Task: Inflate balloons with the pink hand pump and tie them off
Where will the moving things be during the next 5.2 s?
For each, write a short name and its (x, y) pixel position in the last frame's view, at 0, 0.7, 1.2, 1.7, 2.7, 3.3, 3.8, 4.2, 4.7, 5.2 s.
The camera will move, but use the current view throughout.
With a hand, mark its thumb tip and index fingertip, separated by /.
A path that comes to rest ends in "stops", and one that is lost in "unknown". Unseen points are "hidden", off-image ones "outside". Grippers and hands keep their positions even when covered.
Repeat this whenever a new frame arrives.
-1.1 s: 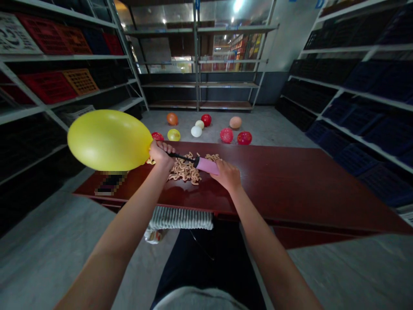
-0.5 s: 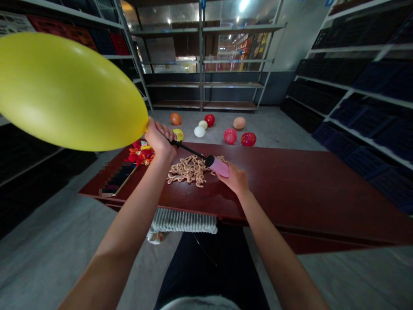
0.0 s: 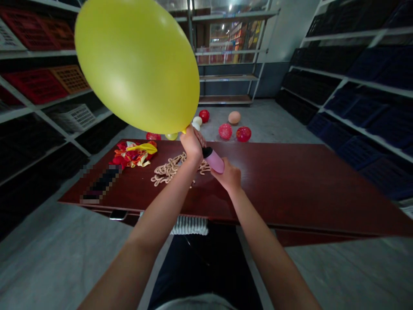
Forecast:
yellow balloon: (38, 110) (62, 128) (19, 96) (29, 118) (44, 149) (83, 65) (93, 134) (76, 128) (8, 112) (144, 53)
pink hand pump: (214, 160) (198, 170) (202, 166) (213, 160) (197, 170) (211, 158) (205, 163) (199, 170) (199, 168) (214, 159)
right hand: (212, 168)/(219, 163) (206, 175)/(210, 166) (208, 173)/(213, 164) (214, 168)/(219, 164) (206, 175)/(209, 168) (211, 168)/(219, 163) (208, 170)/(214, 163) (206, 176)/(211, 167) (205, 175)/(210, 165) (212, 167)/(219, 164)

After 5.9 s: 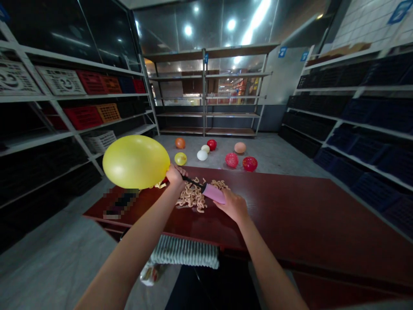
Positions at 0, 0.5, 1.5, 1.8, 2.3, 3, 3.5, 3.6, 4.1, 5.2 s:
yellow balloon: (137, 162) (100, 150) (132, 155) (139, 156) (99, 161) (176, 111) (152, 159) (147, 163) (109, 162) (184, 122)
pink hand pump: (211, 192) (210, 192) (210, 189) (211, 191) (209, 193) (222, 184) (214, 188) (213, 189) (209, 195) (218, 185)
left hand: (178, 165)/(175, 171) (161, 153)/(161, 160) unknown
right hand: (217, 200)/(220, 192) (216, 200)/(219, 192) (215, 197)/(220, 190) (215, 200)/(218, 192) (214, 202)/(217, 192) (222, 192)/(229, 189) (218, 196)/(222, 191) (217, 196)/(221, 191) (216, 202)/(217, 193) (220, 194)/(226, 190)

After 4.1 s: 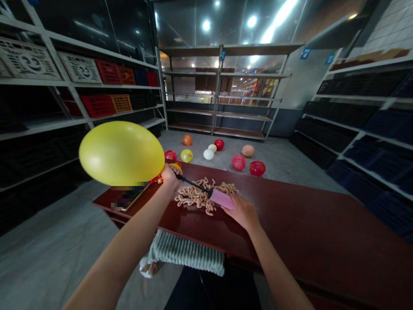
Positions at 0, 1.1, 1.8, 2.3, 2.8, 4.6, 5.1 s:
yellow balloon: (122, 153) (201, 119) (146, 134) (133, 144) (191, 114) (239, 150) (245, 152)
pink hand pump: (219, 197) (230, 188) (220, 195) (224, 192) (236, 191) (240, 213) (240, 213)
left hand: (173, 163)/(170, 168) (215, 159)/(216, 165) (181, 160)/(179, 165) (177, 147)/(178, 155) (220, 162)/(223, 169) (228, 181)/(229, 181) (231, 183)/(227, 184)
right hand: (225, 205)/(227, 196) (230, 197)/(236, 194) (224, 204)/(230, 196) (226, 201)/(233, 194) (234, 198)/(240, 192) (236, 179)/(227, 169) (233, 179)/(229, 180)

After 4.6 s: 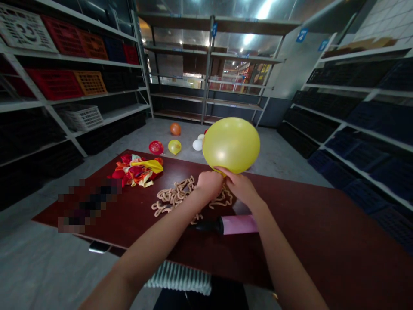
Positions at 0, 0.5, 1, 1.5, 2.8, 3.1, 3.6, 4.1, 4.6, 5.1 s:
yellow balloon: (231, 145) (238, 147) (232, 153) (229, 147) (245, 153) (228, 151) (227, 152) (223, 151) (224, 154) (218, 139)
curved beige balloon tie: hidden hidden hidden hidden (226, 178) (227, 188) (237, 179) (230, 184) (228, 189) (237, 157)
left hand: (218, 182)/(218, 183) (221, 184)/(217, 185) (219, 182)/(215, 180) (221, 179)/(218, 175) (217, 176)/(226, 172) (226, 185)/(227, 183) (224, 180)/(226, 173) (225, 183)/(231, 175) (223, 183)/(230, 179) (225, 157)/(228, 157)
right hand: (228, 178)/(217, 167) (223, 180)/(218, 181) (221, 181)/(216, 182) (223, 179)/(219, 179) (229, 175)/(223, 176) (222, 184)/(215, 182) (220, 178)/(214, 182) (223, 181)/(219, 183) (221, 181)/(217, 170) (244, 150)/(240, 160)

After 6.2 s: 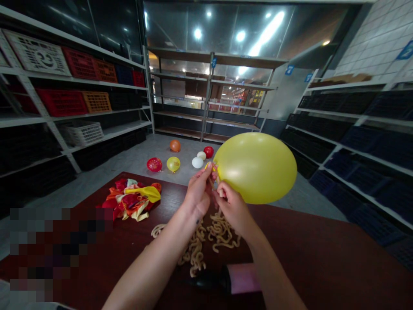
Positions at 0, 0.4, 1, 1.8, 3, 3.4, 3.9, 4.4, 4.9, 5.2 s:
yellow balloon: (255, 168) (241, 155) (222, 179) (248, 173) (243, 194) (238, 191) (239, 176) (238, 176) (237, 176) (236, 173)
curved beige balloon tie: (215, 189) (248, 177) (269, 184) (261, 191) (234, 188) (227, 182) (230, 184) (231, 184) (237, 183) (233, 185)
left hand: (213, 162)/(212, 169) (234, 174)/(234, 177) (260, 219)/(266, 224) (251, 198)/(249, 197) (236, 174)/(228, 186) (229, 171)/(228, 178) (236, 171)/(227, 180) (236, 171)/(233, 184) (241, 179)/(243, 176) (240, 178)/(239, 175)
right hand: (213, 193)/(222, 198) (259, 176)/(270, 186) (267, 186)/(275, 191) (276, 180)/(278, 196) (251, 182)/(243, 173) (253, 188)/(244, 184) (235, 186)/(235, 189) (236, 183)/(231, 189) (234, 186)/(227, 188) (228, 190)/(223, 183)

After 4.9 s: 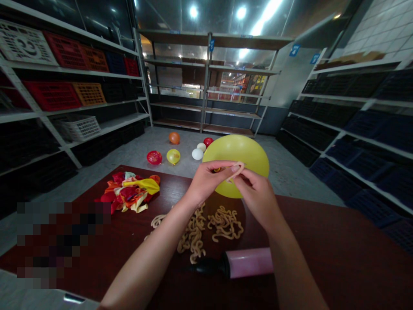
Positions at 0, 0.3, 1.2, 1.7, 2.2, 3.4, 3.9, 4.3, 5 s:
yellow balloon: (236, 164) (234, 162) (231, 158) (230, 169) (227, 160) (235, 153) (232, 154) (232, 152) (237, 148)
curved beige balloon tie: (236, 172) (232, 175) (230, 173) (229, 173) (227, 173) (238, 164) (238, 167) (231, 167) (228, 169)
left hand: (240, 167)/(242, 164) (239, 166)/(238, 163) (237, 163)/(235, 163) (233, 162)/(232, 165) (231, 159)/(227, 160) (237, 169)/(239, 160) (237, 169)/(238, 172) (229, 165)/(230, 172) (228, 164)/(225, 176)
right hand: (232, 175)/(226, 178) (226, 180)/(221, 172) (227, 178)/(223, 174) (227, 176)/(221, 173) (224, 180)/(218, 179) (241, 169)/(236, 169) (241, 169)/(236, 171) (238, 171)/(231, 172) (232, 172)/(228, 171)

